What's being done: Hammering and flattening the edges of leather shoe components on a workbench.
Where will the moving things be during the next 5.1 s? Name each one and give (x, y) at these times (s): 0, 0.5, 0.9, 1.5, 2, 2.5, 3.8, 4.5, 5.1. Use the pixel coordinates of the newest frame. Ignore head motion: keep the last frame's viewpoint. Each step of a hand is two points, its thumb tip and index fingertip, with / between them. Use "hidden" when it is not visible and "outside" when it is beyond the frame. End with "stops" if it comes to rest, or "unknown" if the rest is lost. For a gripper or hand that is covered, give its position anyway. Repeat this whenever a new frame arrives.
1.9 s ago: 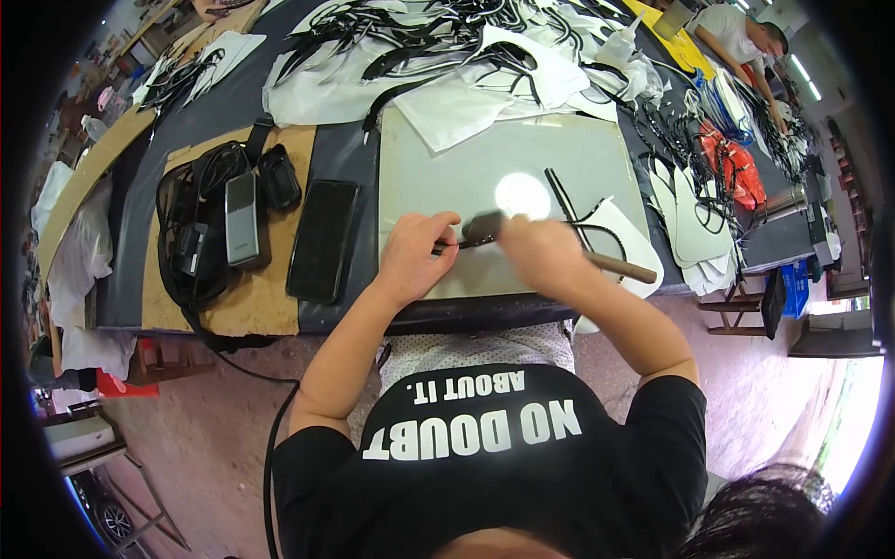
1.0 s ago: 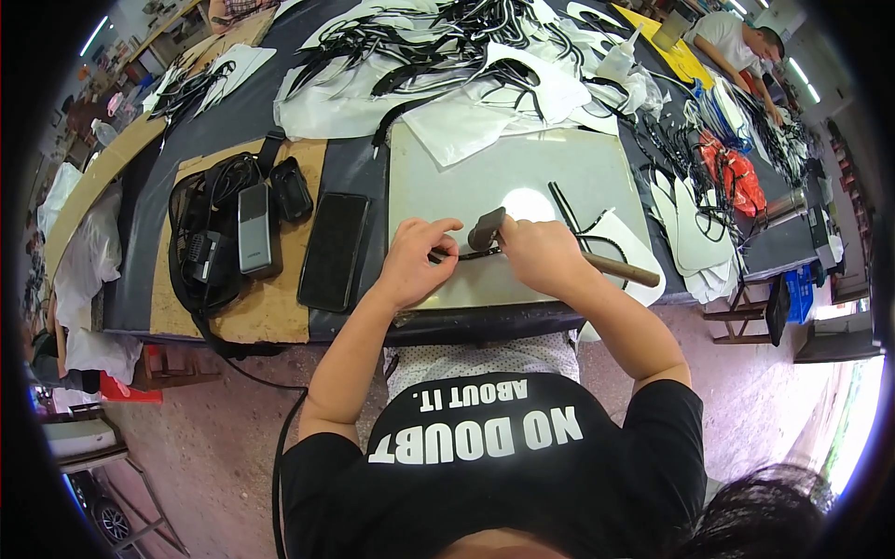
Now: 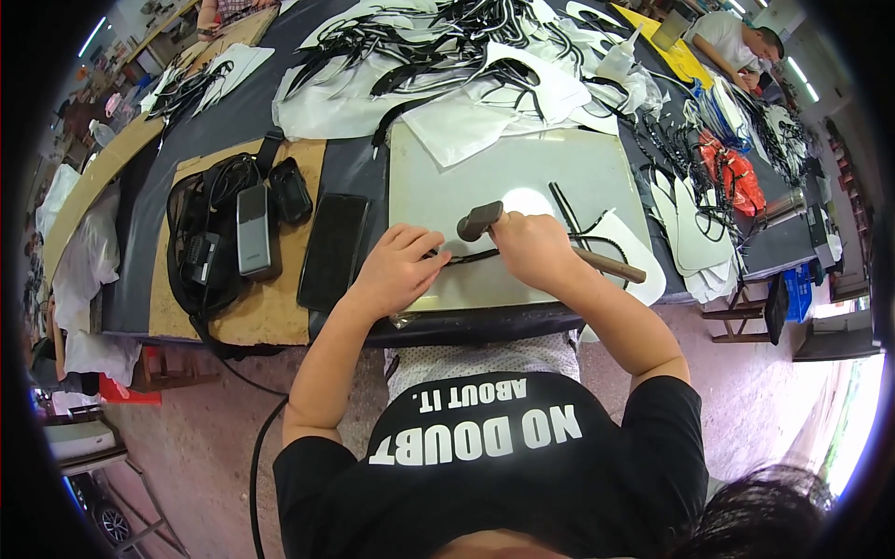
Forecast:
hammer with wooden handle: (481, 221) (465, 240) (460, 246) (456, 242) (458, 226) (442, 249) (450, 218) (426, 214) (467, 227)
left hand: (436, 269)/(446, 255) (437, 271)/(443, 258) (434, 272)/(438, 261) (426, 261)/(432, 251) (421, 270)/(431, 257) (416, 271)/(422, 262) (416, 271)/(419, 258) (407, 266)/(407, 253) (424, 260)/(414, 232)
right hand: (508, 246)/(502, 232) (500, 250)/(493, 237) (491, 251)/(488, 240) (487, 254)/(482, 242) (482, 240)/(481, 231) (471, 248)/(470, 239) (468, 235)/(466, 224) (450, 226)/(449, 215) (485, 241)/(486, 230)

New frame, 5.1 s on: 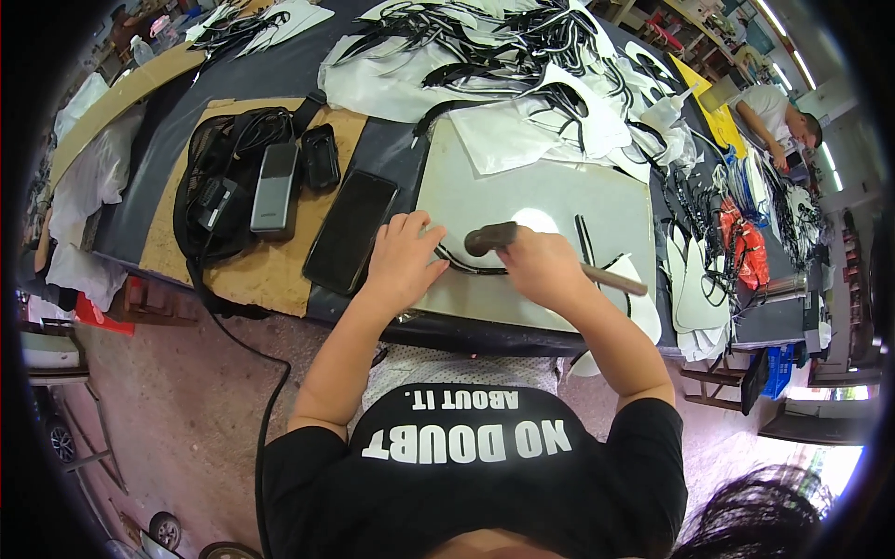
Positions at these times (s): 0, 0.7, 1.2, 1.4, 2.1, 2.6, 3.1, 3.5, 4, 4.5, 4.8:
hammer with wooden handle: (491, 239) (601, 264) (534, 225) (515, 219) (502, 218) (500, 215) (506, 202) (493, 220) (494, 226) (496, 220) (493, 217)
white leather shoe upper with black straps: (620, 291) (603, 292) (565, 330) (553, 330) (546, 338) stops
left hand: (441, 261)/(438, 231) (463, 227)/(469, 220) (486, 238)/(483, 227) (484, 237)/(482, 228) (482, 243)/(480, 238) (475, 249)/(484, 235) (467, 254)/(474, 239) (470, 257)/(475, 242) (470, 265)/(474, 247) (466, 281)/(472, 263) (468, 283)/(473, 266)
right hand: (505, 257)/(508, 247) (596, 276)/(597, 266) (544, 237)/(547, 229) (531, 229)/(532, 221) (525, 230)/(526, 222) (526, 226)/(524, 216) (526, 221)/(524, 210) (520, 221)/(519, 210) (518, 238)/(516, 226) (517, 236)/(516, 225) (513, 232)/(516, 221)

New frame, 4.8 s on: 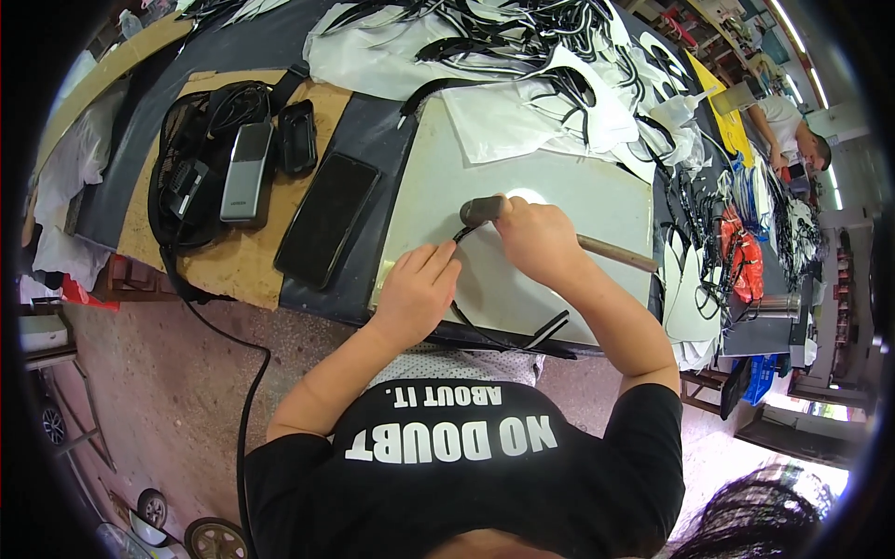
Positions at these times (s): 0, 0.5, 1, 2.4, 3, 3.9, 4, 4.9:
hammer with wooden handle: (482, 210) (478, 220) (474, 221) (469, 217) (460, 235) stops
left hand: (450, 281)/(456, 264) (451, 282)/(457, 264) (450, 281)/(455, 266) (445, 285)/(453, 270) (443, 288)/(452, 270) (440, 298)/(454, 276) (440, 299)/(454, 276) (454, 316)/(457, 284)
right hand: (503, 228)/(506, 217) (501, 231)/(504, 220) (503, 233)/(503, 222) (493, 230)/(492, 219) (486, 243)/(487, 233) stops

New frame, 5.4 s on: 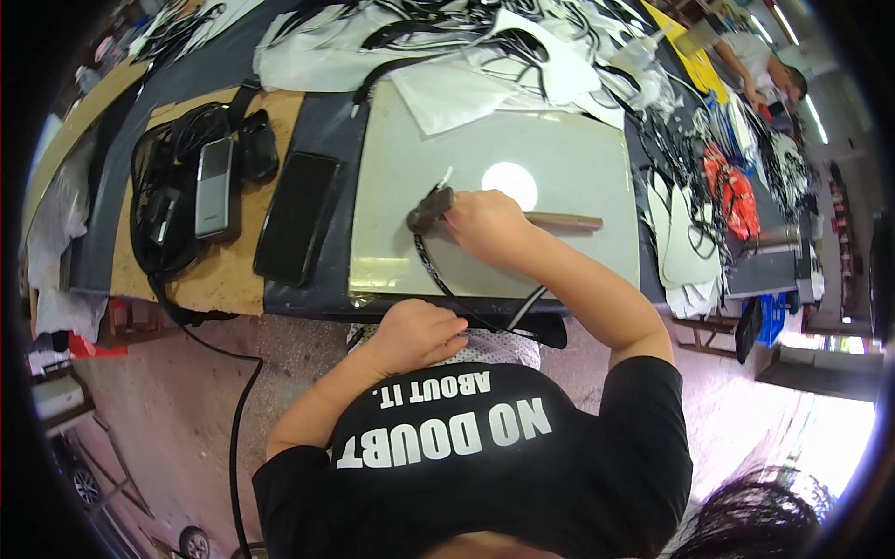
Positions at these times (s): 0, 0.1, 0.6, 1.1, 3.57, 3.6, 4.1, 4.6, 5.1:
hammer with wooden handle: (431, 210) (431, 209) (440, 199) (584, 190) (551, 242) (550, 242) (556, 237) (570, 226) (565, 226)
white leather shoe upper with black straps: (506, 328) (504, 333) (494, 345) (408, 257) (405, 232) stops
left hand: (459, 343)/(464, 326) (466, 348)/(470, 329) (490, 352)/(485, 351) (464, 226)/(444, 224) (510, 257)/(530, 243) (510, 257)/(529, 243) (509, 243)/(522, 237) (498, 250)/(524, 240) (497, 250)/(515, 241)
right hand: (456, 223)/(453, 210) (455, 222)/(452, 209) (458, 211)/(471, 208) (573, 208)/(577, 199) (564, 262)/(571, 256) (564, 261)/(570, 255) (573, 258)/(574, 248) (584, 246)/(585, 238) (572, 250)/(575, 239)

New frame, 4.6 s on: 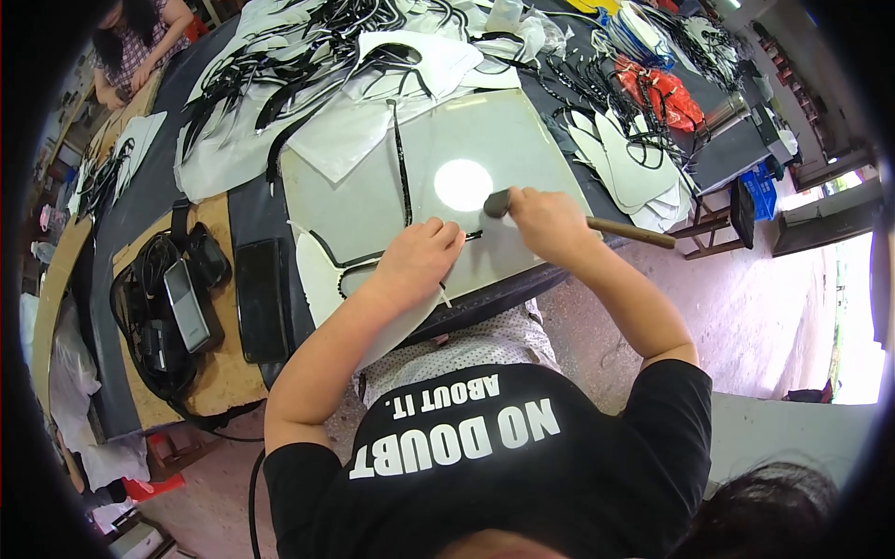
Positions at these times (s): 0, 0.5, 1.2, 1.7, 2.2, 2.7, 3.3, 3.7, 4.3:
hammer with wooden handle: (499, 203) (493, 206) (480, 197) (464, 233) (460, 218) (446, 223) (438, 208) (441, 198) (412, 240)
white leather shoe upper with black straps: (352, 279) (351, 280) (358, 291) (368, 300) (368, 303) (375, 308) (382, 311) stops
left hand: (442, 256)/(460, 236) (440, 257)/(453, 242) (423, 260)/(436, 241) (420, 260)/(436, 239) (414, 263)/(425, 246) (405, 266)/(417, 248) (396, 264)/(404, 252) (396, 265)/(402, 252) (382, 272)/(392, 254)
right hand: (520, 215)/(519, 207) (510, 224)/(509, 213) (503, 222)/(499, 211) (491, 239)/(485, 229) (483, 230)/(480, 219) (468, 230)/(467, 219) (459, 232)/(458, 218) (446, 221)/(448, 211) (436, 244)/(440, 233)

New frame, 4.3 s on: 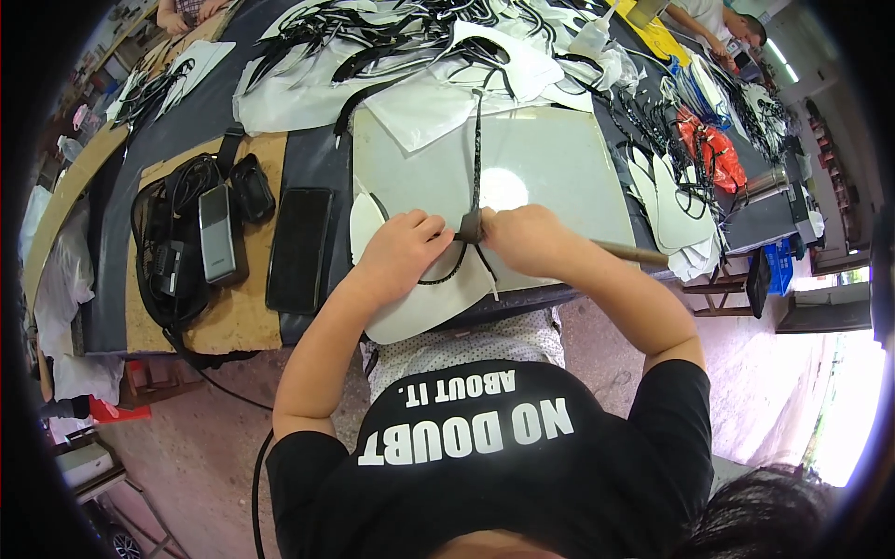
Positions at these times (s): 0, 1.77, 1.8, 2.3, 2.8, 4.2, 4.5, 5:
hammer with wooden handle: (471, 226) (454, 215) (452, 216) (450, 188) (436, 220) (418, 217) (422, 221) (458, 217)
left hand: (434, 251)/(449, 235) (407, 247)/(413, 238) (407, 248)/(413, 239) (406, 255)/(413, 242) (392, 250)/(400, 235) (393, 253)/(399, 239) (394, 255)/(398, 240) (402, 245)/(398, 237)
right hand: (494, 236)/(499, 227) (474, 230)/(477, 217) (473, 229)/(476, 216) (471, 209)/(467, 201) (468, 234)/(460, 221) (449, 228)/(446, 215) (449, 232)/(447, 220) (481, 227)/(483, 217)

